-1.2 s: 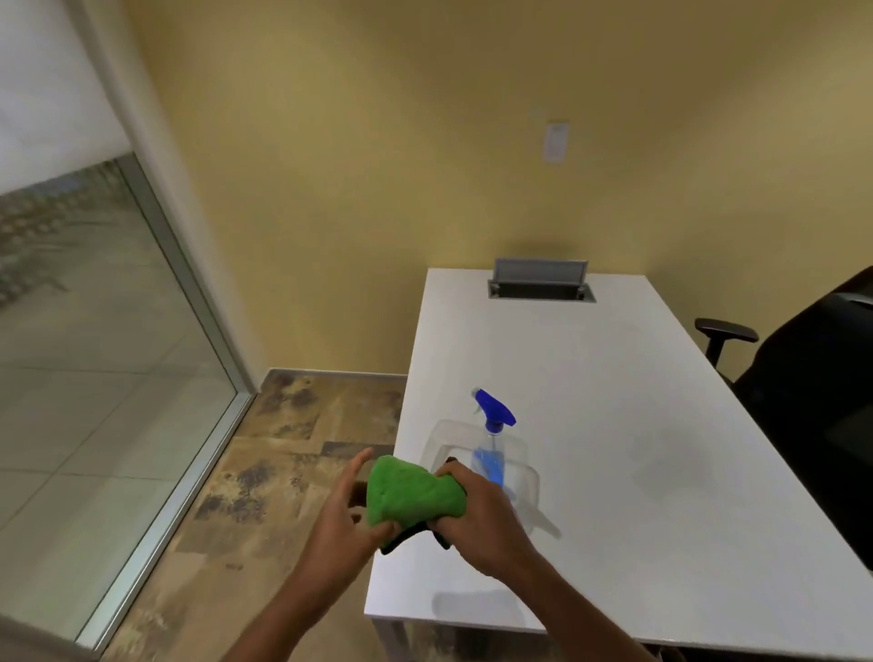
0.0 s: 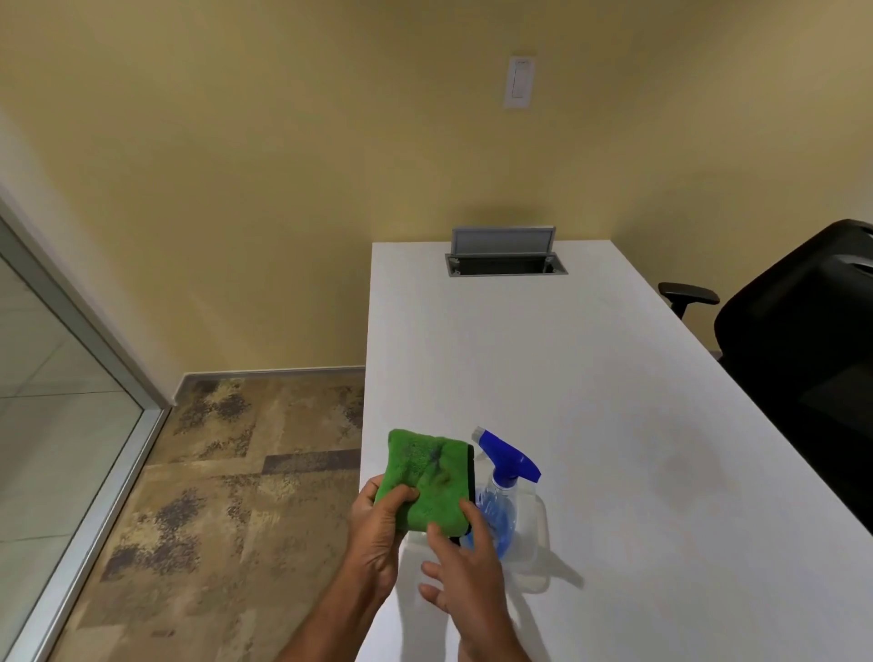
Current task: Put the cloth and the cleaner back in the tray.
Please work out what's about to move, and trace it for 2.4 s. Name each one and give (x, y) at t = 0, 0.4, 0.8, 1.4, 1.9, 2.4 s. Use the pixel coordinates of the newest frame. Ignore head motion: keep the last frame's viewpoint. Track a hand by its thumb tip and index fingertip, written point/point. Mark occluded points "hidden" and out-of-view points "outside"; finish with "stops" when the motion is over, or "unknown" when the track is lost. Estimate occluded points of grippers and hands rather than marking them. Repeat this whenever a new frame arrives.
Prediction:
green cloth with black trim: (428, 480) (446, 476) (441, 482) (461, 499) (462, 512) (456, 514)
spray bottle of blue cleaner: (501, 497) (501, 497) (501, 497) (526, 488) stops
left hand: (417, 500)/(408, 483) (434, 472)/(428, 477) (427, 475)/(423, 478) (444, 491)/(439, 487) (448, 505)/(437, 480) (468, 521)/(459, 511)
right hand: (429, 526)/(460, 495) (424, 508)/(461, 484) (454, 522)/(482, 520) (504, 496)/(534, 485) (500, 498)/(534, 487) (498, 501)/(531, 489)

